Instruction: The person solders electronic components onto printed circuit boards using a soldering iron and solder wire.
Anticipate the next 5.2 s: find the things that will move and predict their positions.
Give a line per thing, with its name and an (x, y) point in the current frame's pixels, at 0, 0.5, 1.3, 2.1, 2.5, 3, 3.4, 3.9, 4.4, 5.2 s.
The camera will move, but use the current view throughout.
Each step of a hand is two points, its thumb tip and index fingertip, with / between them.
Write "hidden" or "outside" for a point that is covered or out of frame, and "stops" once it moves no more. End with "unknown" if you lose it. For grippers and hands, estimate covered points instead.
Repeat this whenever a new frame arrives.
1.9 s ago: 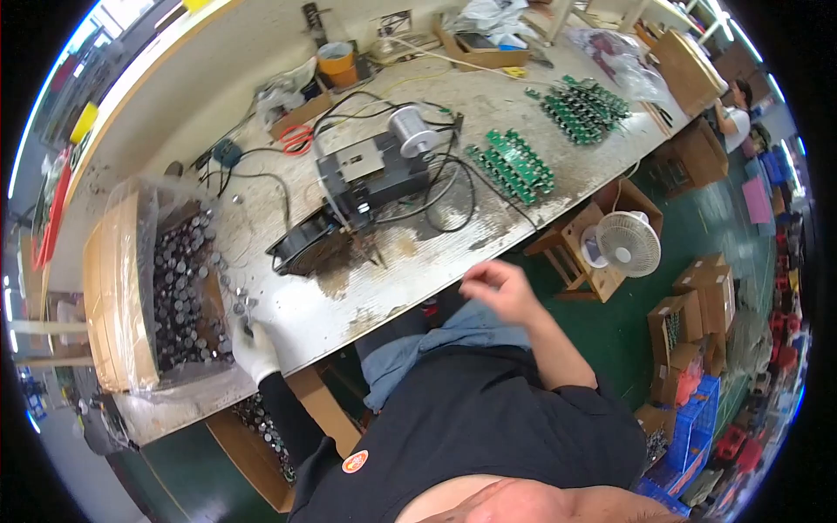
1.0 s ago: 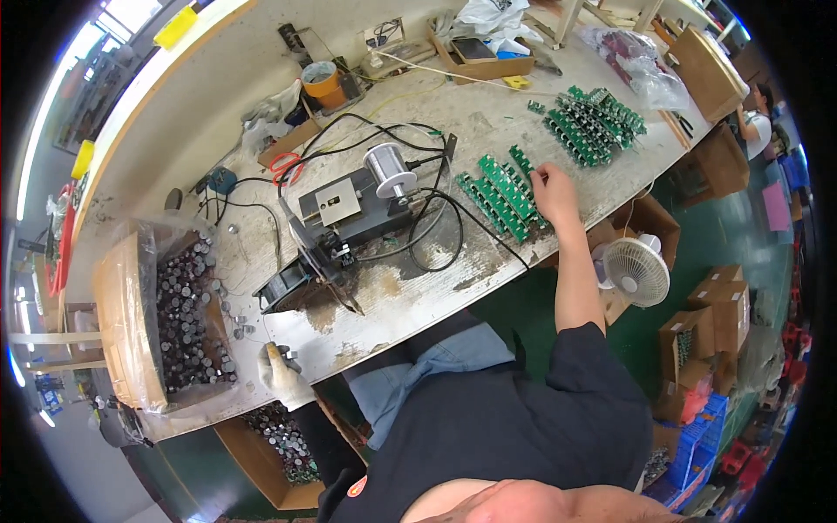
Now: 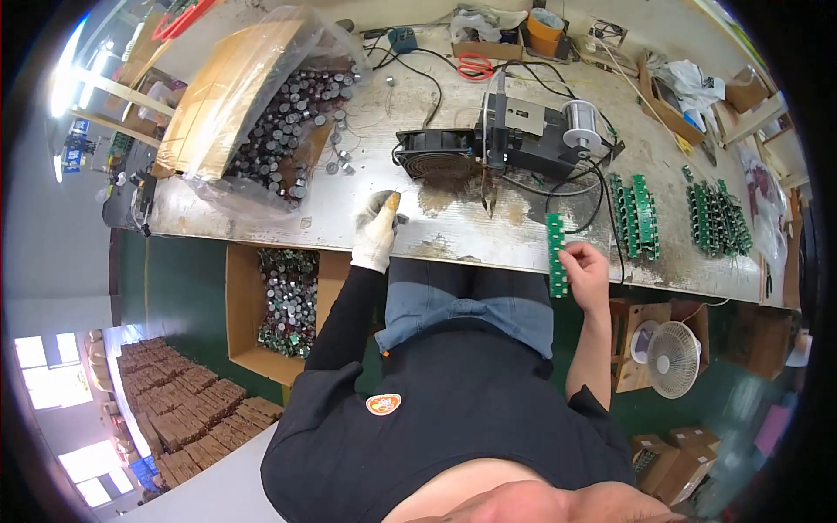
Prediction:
green circuit board strip: (557, 255) (539, 243) (504, 252) (493, 249) stops
small silver wired motor: (402, 218) (395, 203) (417, 221) (441, 218) stops
left hand: (397, 196)/(399, 196) (425, 216)/(425, 215) (455, 226)/(457, 230) (483, 230)/(482, 236) (483, 230)/(480, 236) (481, 233)/(479, 238) (482, 229)/(481, 236) (482, 233)/(482, 239) (481, 227)/(483, 234) (477, 230)/(476, 234)
right hand: (560, 253)/(563, 256) (539, 241)/(551, 231) (508, 248)/(512, 241) (498, 250)/(502, 244) stops

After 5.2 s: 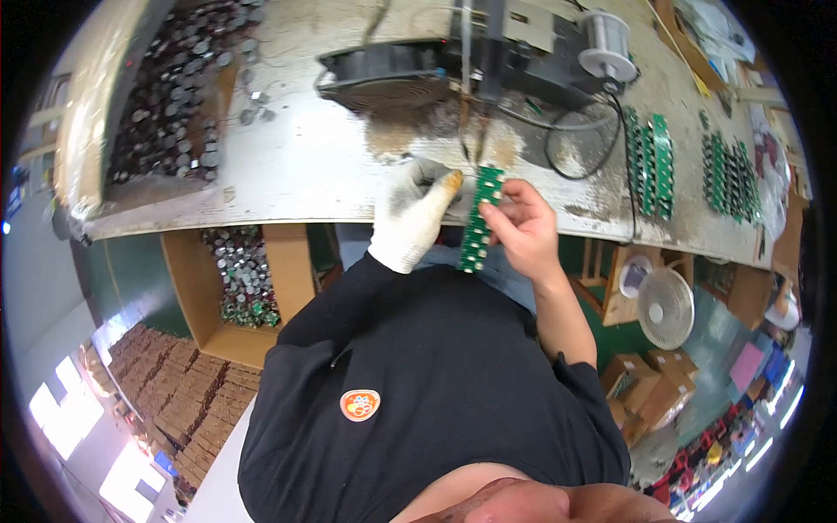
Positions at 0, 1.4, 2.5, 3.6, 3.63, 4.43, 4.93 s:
small silver wired motor: (268, 115) (396, 170) (414, 158) stops
left hand: (454, 178)/(453, 180) (386, 167)/(389, 157) (461, 184)/(465, 188) (460, 179)/(465, 186) (461, 179)/(465, 187) (461, 183)/(463, 189) (449, 175)/(449, 179)
right hand: (486, 207)/(493, 195) (491, 199)/(494, 177) (485, 203)/(488, 176) (485, 204)/(488, 176) (486, 204)/(488, 176) (486, 206)/(488, 180) (489, 197)/(491, 173)

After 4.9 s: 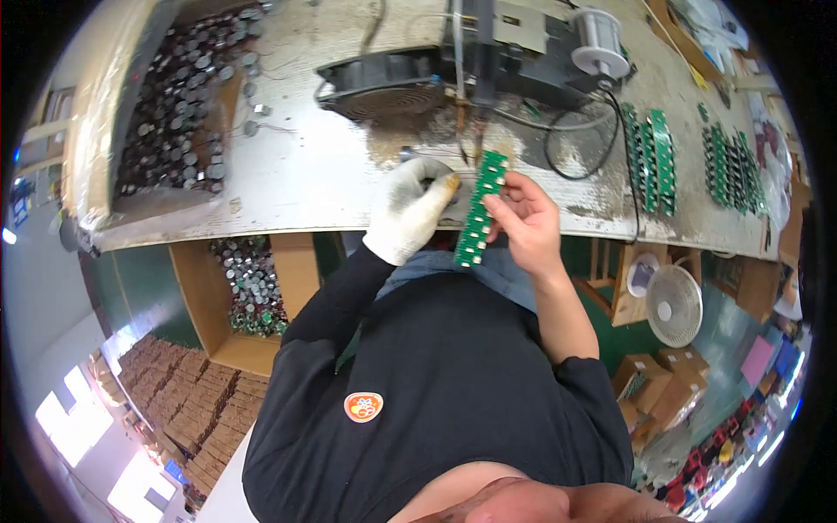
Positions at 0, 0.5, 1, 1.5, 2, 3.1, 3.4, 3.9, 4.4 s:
green circuit board strip: (481, 209) (487, 191) (486, 187) (482, 187) hidden (484, 192) stops
small silver wired motor: (250, 128) hidden hidden hidden hidden (420, 166) hidden hidden hidden
left hand: (450, 180)/(451, 184) (292, 138)/(284, 120) (340, 157)/(335, 143) (438, 192)/(435, 192) (459, 189)/(459, 189) (458, 188)/(459, 192) (456, 182)/(459, 187) (457, 177)/(460, 180) (453, 177)/(456, 178)
right hand: (490, 201)/(492, 177) (489, 198)/(499, 163) stops

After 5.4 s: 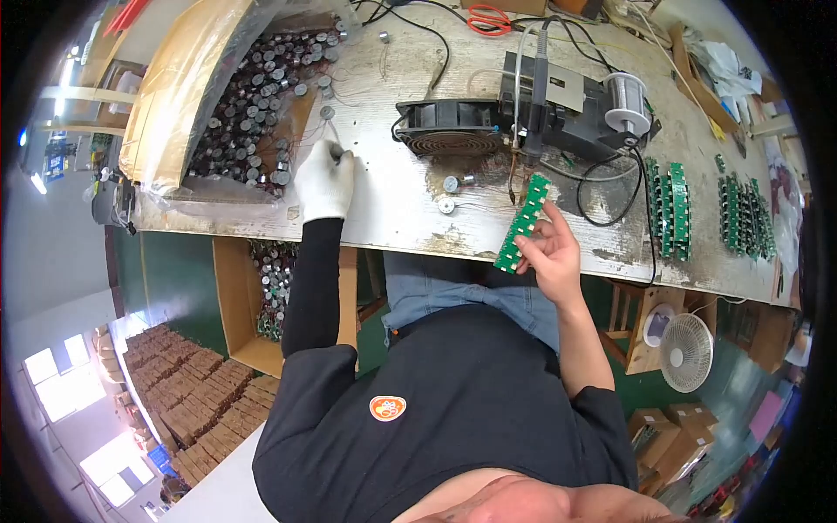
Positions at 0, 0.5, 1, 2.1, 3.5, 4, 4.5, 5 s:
small silver wired motor: (451, 184) hidden hidden (451, 188) (470, 180) (472, 181) (469, 179) (464, 188)
small silver wired motor: (446, 205) hidden hidden hidden (463, 190) (463, 190) (461, 189) (469, 204)
small silver wired motor: (336, 153) (344, 174) hidden hidden hidden hidden hidden (453, 207)
left hand: (346, 153)/(335, 154) (356, 174)/(346, 173) (366, 148)/(344, 134) (491, 227)/(491, 228) (499, 219)/(500, 227) (501, 215)/(504, 222) (500, 217)/(503, 222) (393, 180)/(379, 166)

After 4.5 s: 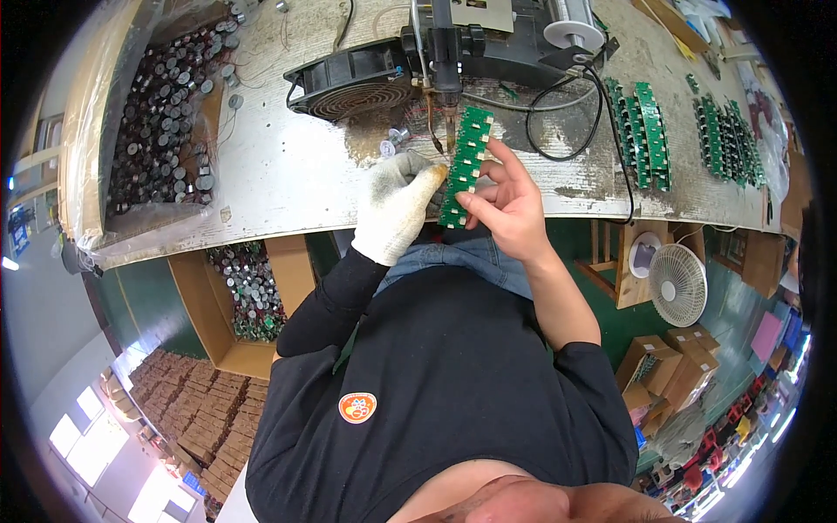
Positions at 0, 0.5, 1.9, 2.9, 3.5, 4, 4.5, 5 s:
green circuit board strip: (466, 167) (478, 158) (477, 158) (467, 149) stops
small silver wired motor: (404, 133) (410, 129) (410, 126) (405, 128) (408, 131) (409, 129) (416, 111) (417, 113)
small silver wired motor: (394, 135) (392, 146) (392, 143) (388, 144) (390, 146) (398, 142) (413, 126) (413, 127)
small silver wired motor: (387, 148) (401, 162) (402, 160) (403, 158) hidden hidden (398, 141) (398, 141)
left hand: (437, 170)/(443, 175) (314, 156)/(297, 144) (307, 163)/(301, 152) (431, 186)/(428, 181) (441, 179)/(443, 184) (445, 176)/(448, 181) (439, 174)/(445, 177) (435, 169)/(444, 170)

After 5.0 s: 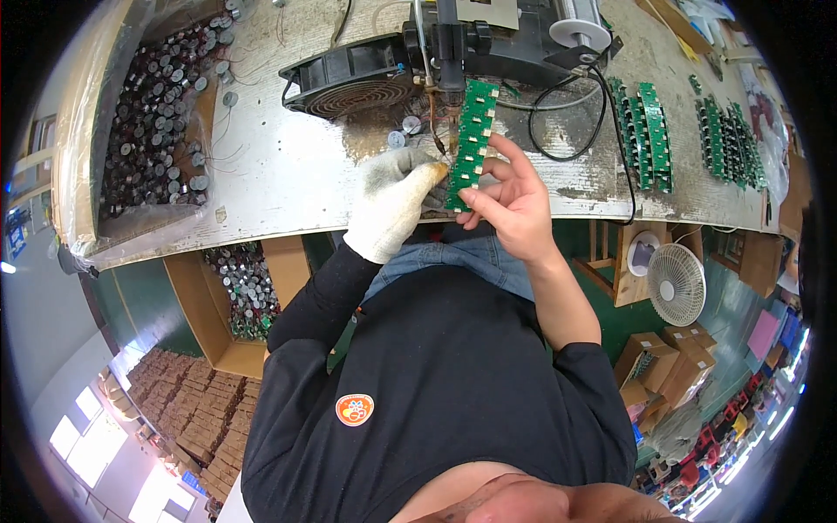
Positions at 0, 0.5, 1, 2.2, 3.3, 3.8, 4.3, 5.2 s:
small silver wired motor: (412, 124) (411, 121) (401, 137) (396, 136) (396, 133) (398, 131) (401, 129) (406, 124)
small silver wired motor: (396, 139) (392, 139) (413, 154) (410, 153) (414, 147) (414, 143) stops
small silver wired motor: hidden (404, 150) (402, 172) (398, 170) (404, 161) (407, 158) hidden hidden
left hand: (434, 167)/(444, 168) (429, 170)/(437, 175) (258, 150)/(242, 141) (358, 182)/(353, 157) (435, 184)/(442, 192) (432, 181)/(442, 184) (436, 176)/(445, 181) (436, 181)/(442, 188)
right hand: (468, 196)/(484, 136) (466, 197)/(481, 138) (475, 182)/(491, 132) stops

